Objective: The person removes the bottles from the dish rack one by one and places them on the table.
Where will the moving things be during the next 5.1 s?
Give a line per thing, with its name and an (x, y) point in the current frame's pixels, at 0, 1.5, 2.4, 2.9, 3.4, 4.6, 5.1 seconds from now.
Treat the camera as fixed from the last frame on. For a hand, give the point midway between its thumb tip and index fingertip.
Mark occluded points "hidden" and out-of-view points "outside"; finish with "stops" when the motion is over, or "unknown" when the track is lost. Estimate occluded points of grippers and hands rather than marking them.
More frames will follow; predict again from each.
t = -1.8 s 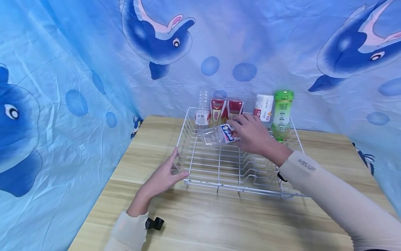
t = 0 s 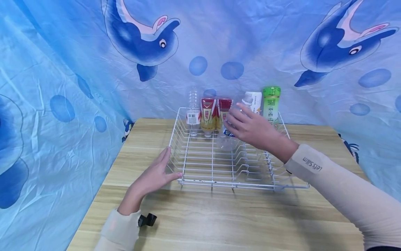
small clear bottle with blue label: (231, 130) (224, 131) (225, 129) (223, 126) (221, 126) (216, 122) (211, 119)
left hand: (171, 160) (223, 140) (220, 139) (215, 138) (214, 138) (211, 134) (206, 131)
right hand: (232, 125) (223, 129) (240, 141) (254, 135) (271, 139) (286, 162) (289, 166)

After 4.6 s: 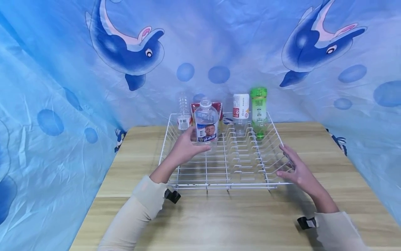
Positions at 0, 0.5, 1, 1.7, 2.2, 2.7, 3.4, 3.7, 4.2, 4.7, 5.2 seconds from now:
small clear bottle with blue label: (206, 125) (200, 123) (190, 121) (183, 119) (176, 117) (163, 115) (149, 115) (147, 116) (144, 118) (147, 122) (149, 129)
left hand: (202, 138) (197, 135) (188, 133) (181, 130) (174, 128) (162, 126) (150, 127) (147, 126) (144, 128) (146, 131) (148, 136)

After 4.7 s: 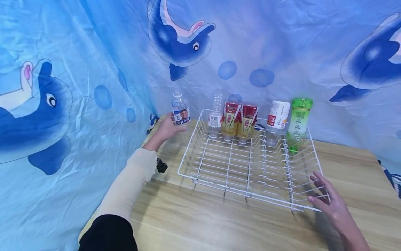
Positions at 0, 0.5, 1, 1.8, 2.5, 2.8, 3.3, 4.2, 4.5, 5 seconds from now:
small clear bottle with blue label: (180, 112) (181, 119) (182, 123) (181, 125) (183, 124) (185, 127) stops
left hand: (178, 121) (178, 126) (179, 131) (178, 132) (175, 131) (172, 128) (168, 122) (184, 105) (191, 102) (205, 92)

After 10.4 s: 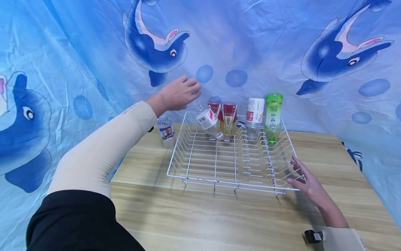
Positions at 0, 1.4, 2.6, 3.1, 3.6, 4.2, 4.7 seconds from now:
tall clear ribbed bottle with red and white label: (205, 116) (229, 120) (242, 121) (245, 124) (244, 123) (250, 120) (261, 120)
left hand: (190, 96) (207, 123) (230, 139) (235, 142) (234, 142) (228, 140) (207, 148)
right hand: (290, 167) (285, 146) (245, 131) (237, 135) (235, 135) (241, 132) (253, 130)

